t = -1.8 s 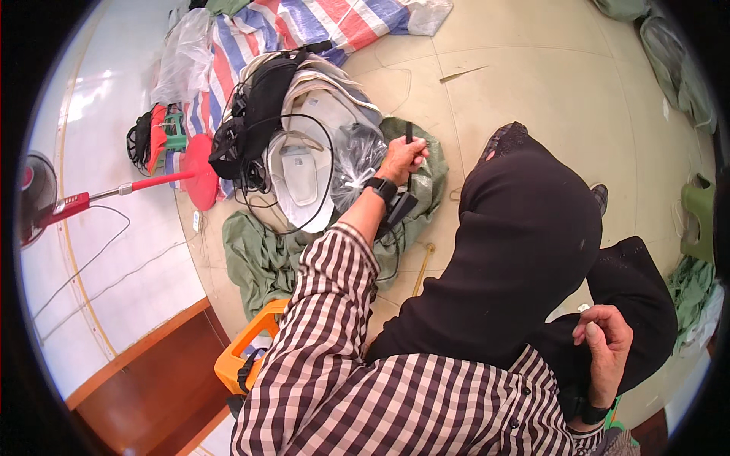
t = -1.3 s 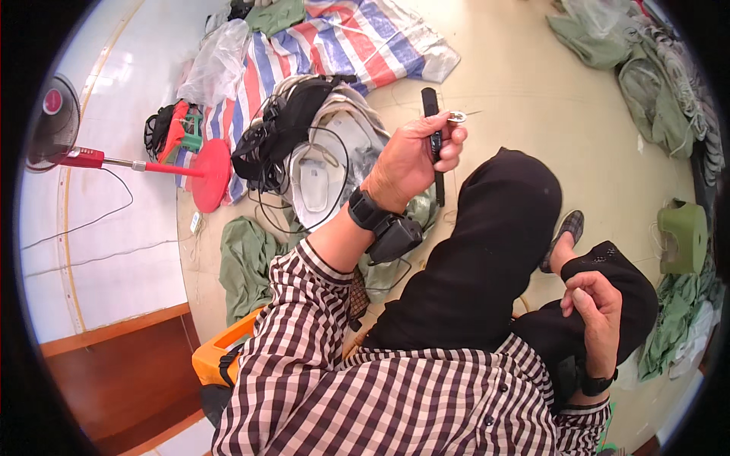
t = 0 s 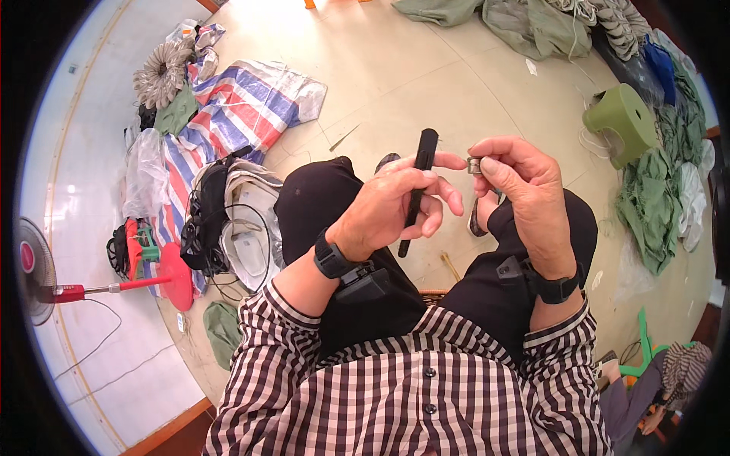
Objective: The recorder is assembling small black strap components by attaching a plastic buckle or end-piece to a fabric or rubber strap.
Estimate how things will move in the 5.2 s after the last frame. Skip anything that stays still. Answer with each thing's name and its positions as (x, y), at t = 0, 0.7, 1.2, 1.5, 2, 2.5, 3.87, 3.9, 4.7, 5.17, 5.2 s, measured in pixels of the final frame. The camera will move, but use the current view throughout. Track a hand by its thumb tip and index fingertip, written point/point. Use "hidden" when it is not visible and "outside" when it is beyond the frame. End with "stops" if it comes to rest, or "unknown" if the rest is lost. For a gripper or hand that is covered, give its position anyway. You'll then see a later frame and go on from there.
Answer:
black strap: (416, 193) (438, 180) (435, 185) (421, 184) (421, 191) (405, 185) (454, 199) (454, 200) (452, 203) stops
small metal buckle: (474, 165) (488, 180) (478, 200) (465, 174) (465, 171) (465, 180) (494, 154) (494, 154) (503, 166) (493, 175) (491, 178)
left hand: (428, 172)/(458, 167) (474, 177)/(480, 182) (470, 188)/(477, 195) (450, 171)/(461, 176) (452, 176)/(459, 172) (439, 174)/(448, 181) (457, 198)/(471, 207) (456, 196)/(471, 206) (453, 191)/(455, 210) stops
right hand: (485, 160)/(474, 152) (499, 176)/(495, 168) (484, 198)/(484, 186) (463, 189)/(464, 165) (470, 178)/(473, 163) (464, 193)/(466, 172) (499, 158)/(491, 145) (500, 158)/(493, 146) (508, 167)/(502, 147) (499, 180)/(491, 155) (497, 182)/(489, 157)

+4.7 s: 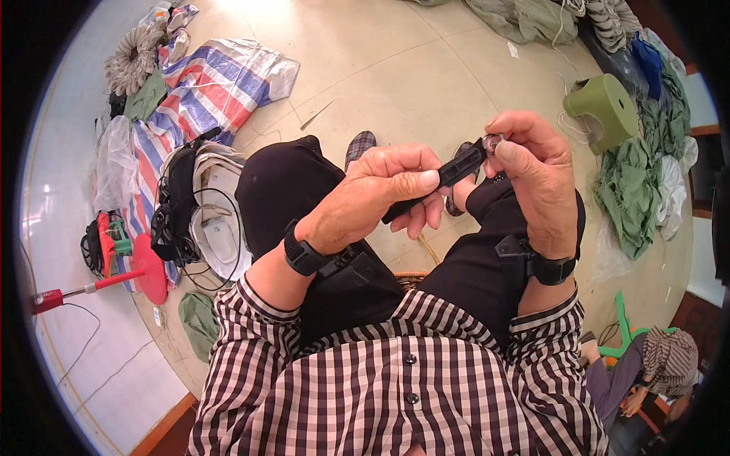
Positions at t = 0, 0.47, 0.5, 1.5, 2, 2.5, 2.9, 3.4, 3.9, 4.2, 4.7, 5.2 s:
black strap: (437, 180) (434, 183) (434, 183) (432, 185) (431, 188) (403, 191) (412, 184) (411, 181) (389, 160) (397, 110) (409, 114) (431, 139)
small metal buckle: (493, 142) (483, 152) (480, 154) (479, 163) (477, 166) (437, 167) (442, 165) (436, 165) hidden hidden hidden hidden
left hand: (438, 168)/(439, 188) (437, 169)/(440, 191) (437, 169)/(440, 192) (434, 175)/(438, 196) (431, 179)/(437, 203) (402, 183)/(403, 197) (408, 179)/(414, 188) (409, 173)/(415, 182) (376, 156)/(379, 162) (370, 104)/(390, 117) (387, 107)/(400, 121) (410, 139)/(424, 144)
right hand: (499, 143)/(492, 122) (490, 157)/(480, 130) (487, 159)/(478, 131) (483, 171)/(474, 145) (483, 173)/(468, 150) (450, 179)/(430, 160) (453, 174)/(439, 153) (441, 176)/(428, 157) (411, 178)/(401, 158) (428, 134)/(429, 124) (453, 133)/(452, 125) (443, 146)/(438, 139)

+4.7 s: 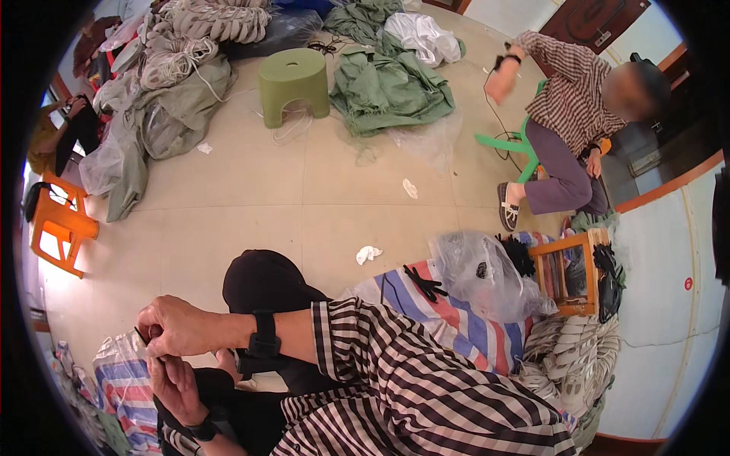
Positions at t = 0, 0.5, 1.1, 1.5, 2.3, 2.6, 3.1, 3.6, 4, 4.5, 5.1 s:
black strap: (159, 344) (167, 354) (169, 360) (172, 363) (177, 373) (171, 365) (166, 374) (171, 376) stops
left hand: (150, 357)/(160, 354) (163, 368)/(169, 360) (168, 371)/(174, 371) (169, 370)/(175, 369) (174, 374)/(180, 376) (167, 370)/(177, 369) (161, 379)/(174, 378) (166, 381)/(179, 378) stops
right hand: (157, 354)/(156, 345) (165, 361)/(164, 356) (169, 360)/(168, 359) (170, 362)/(169, 359) (176, 371)/(170, 367) (175, 356)/(167, 352) (160, 351)/(156, 347) (166, 361)/(160, 353) (176, 367)/(165, 357) (181, 376)/(167, 366) (175, 374)/(166, 363)

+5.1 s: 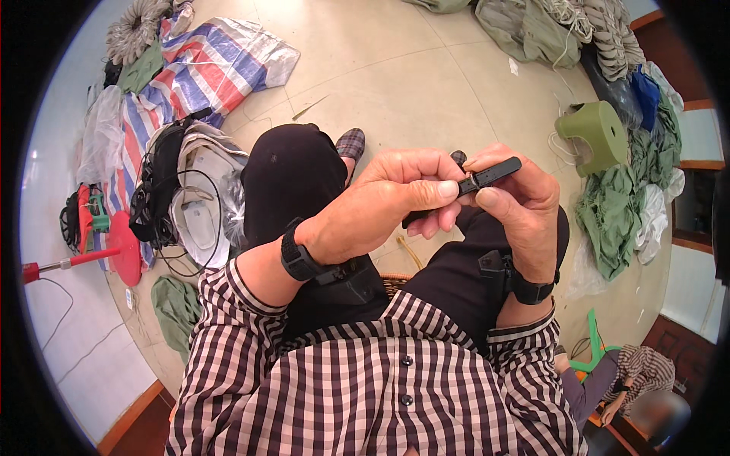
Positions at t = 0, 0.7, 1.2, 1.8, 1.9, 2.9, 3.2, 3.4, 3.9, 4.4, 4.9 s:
black strap: (462, 187) (464, 186) (463, 187) (459, 187) (458, 185) (454, 183) (461, 174) (465, 179) (462, 177) (460, 196) (467, 210)
small metal buckle: (473, 181) (471, 185) (468, 187) (465, 185) (464, 184) (462, 186) (461, 183) (460, 181) (458, 177) (456, 195) (464, 210)
left hand: (456, 183)/(459, 198) (457, 180)/(464, 196) (452, 176)/(458, 192) (453, 177)/(458, 193) (452, 177)/(457, 193) (448, 170)/(450, 186) (446, 176)/(460, 176) (443, 170)/(438, 163) (433, 158)/(438, 180) (437, 173)/(433, 198) (443, 188)/(433, 217)
right hand: (477, 192)/(473, 168) (474, 192)/(475, 171) (470, 196)/(472, 176) (469, 191)/(470, 170) (468, 193)/(471, 169) (465, 193)/(462, 165) (453, 187)/(455, 166) (454, 186)/(460, 167) (452, 191)/(461, 165) (448, 204)/(458, 182) (452, 217)/(465, 194)

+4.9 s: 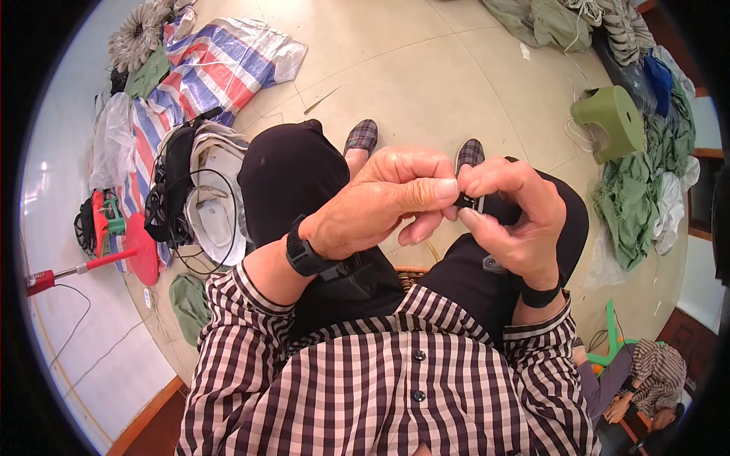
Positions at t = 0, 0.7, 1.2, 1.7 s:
small metal buckle: (477, 203) (491, 213) (498, 210) (497, 207)
left hand: (453, 180)/(444, 211) (448, 173)/(456, 212) (452, 177)/(464, 219) (441, 182)/(446, 218)
right hand: (465, 210)/(477, 186) (472, 220)/(494, 194) (482, 218)/(497, 189) (482, 219)/(493, 185)

